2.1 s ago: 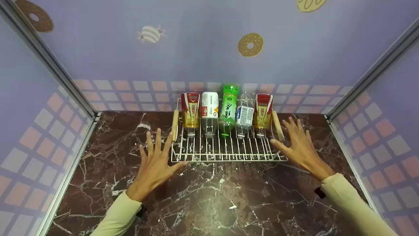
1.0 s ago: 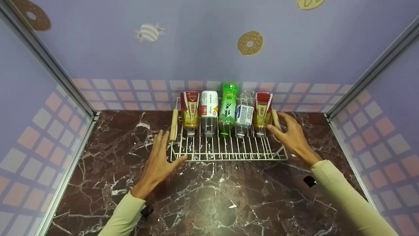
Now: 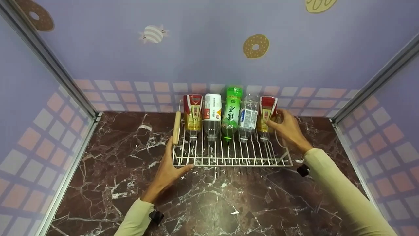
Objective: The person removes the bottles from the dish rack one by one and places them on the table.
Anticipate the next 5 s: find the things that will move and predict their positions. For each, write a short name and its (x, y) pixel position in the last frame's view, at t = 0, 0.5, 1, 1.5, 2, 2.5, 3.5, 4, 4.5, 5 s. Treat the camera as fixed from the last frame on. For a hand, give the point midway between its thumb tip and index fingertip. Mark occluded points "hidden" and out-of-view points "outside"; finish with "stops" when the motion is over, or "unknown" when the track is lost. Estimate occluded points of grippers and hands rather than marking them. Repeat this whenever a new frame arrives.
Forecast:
red and yellow labeled bottle: (266, 117) (267, 116) (267, 116) (268, 115) (271, 116) (270, 123) (259, 142) (248, 154) (243, 161) (239, 167)
right hand: (267, 113) (267, 106) (264, 108) (266, 108) (273, 108) (274, 115) (261, 131) (249, 145) (244, 152) (238, 159)

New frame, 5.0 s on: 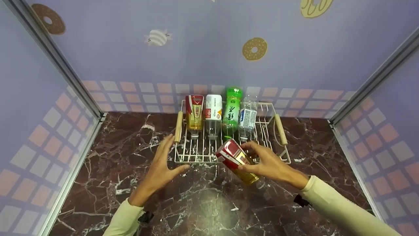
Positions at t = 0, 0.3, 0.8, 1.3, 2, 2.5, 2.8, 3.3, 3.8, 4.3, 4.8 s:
red and yellow labeled bottle: (238, 163) (235, 165) (230, 170) (227, 173) (225, 178) (223, 178) (222, 178) (216, 173) (208, 165) (194, 156) (173, 148)
left hand: (179, 148) (185, 152) (203, 165) (211, 172) (219, 177) (220, 177) (219, 177) (210, 172) (200, 166) (188, 157) (171, 150)
right hand: (237, 155) (233, 158) (229, 164) (225, 167) (223, 172) (220, 173) (220, 173) (224, 164) (230, 158) (237, 153) (243, 150)

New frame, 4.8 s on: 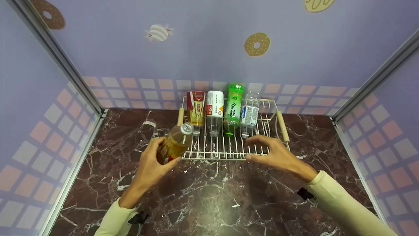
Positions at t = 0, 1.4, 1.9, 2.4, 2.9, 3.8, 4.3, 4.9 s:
red and yellow labeled bottle: (175, 144) (155, 133) (155, 130) (155, 126) (157, 123) (159, 120) stops
left hand: (172, 146) (156, 135) (155, 131) (156, 126) (157, 123) (158, 120) (151, 125) (156, 134)
right hand: (245, 147) (252, 139) (251, 140) (252, 140) (254, 140) (256, 141) stops

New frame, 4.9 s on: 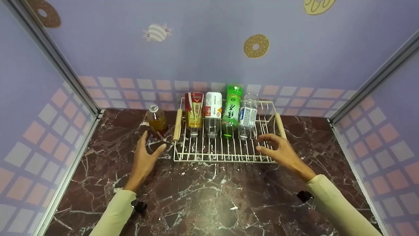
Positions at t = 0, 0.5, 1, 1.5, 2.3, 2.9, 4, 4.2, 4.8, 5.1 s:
clear bottle with blue and white label: (247, 117) (247, 117) (247, 117) (247, 117) (247, 116) (248, 116) (262, 114) (262, 118) (259, 124) (253, 127)
left hand: (153, 135) (167, 142) (177, 145) (180, 143) stops
right hand: (256, 141) (255, 137) (254, 129) (254, 121) (251, 112) (249, 112) (261, 115) (261, 119) (261, 125) (258, 128)

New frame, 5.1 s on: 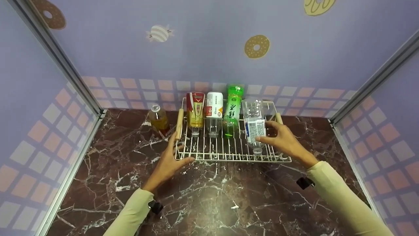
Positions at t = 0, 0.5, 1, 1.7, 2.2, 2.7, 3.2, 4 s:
clear bottle with blue and white label: (254, 127) (244, 133) (238, 140) (233, 149) (233, 154) (230, 158) (229, 163) (225, 173)
left hand: (183, 141) (183, 142) (183, 141) (182, 141) (182, 142) (179, 144) (185, 149) (211, 165)
right hand: (259, 127) (252, 134) (246, 136) (240, 144) (241, 148) (238, 152) (237, 156) (231, 165)

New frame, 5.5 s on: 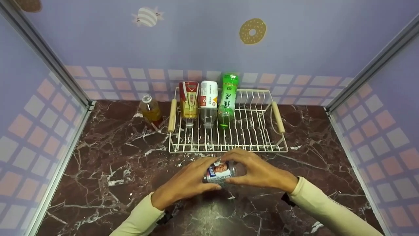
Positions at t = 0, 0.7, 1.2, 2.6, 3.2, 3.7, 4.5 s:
clear bottle with blue and white label: (219, 172) (214, 173) (210, 171) (163, 150) (148, 146) (135, 140) (133, 128)
left hand: (218, 169) (213, 172) (207, 171) (160, 152) (143, 146) (133, 141) (131, 127)
right hand: (221, 169) (221, 167) (225, 163) (240, 154) stops

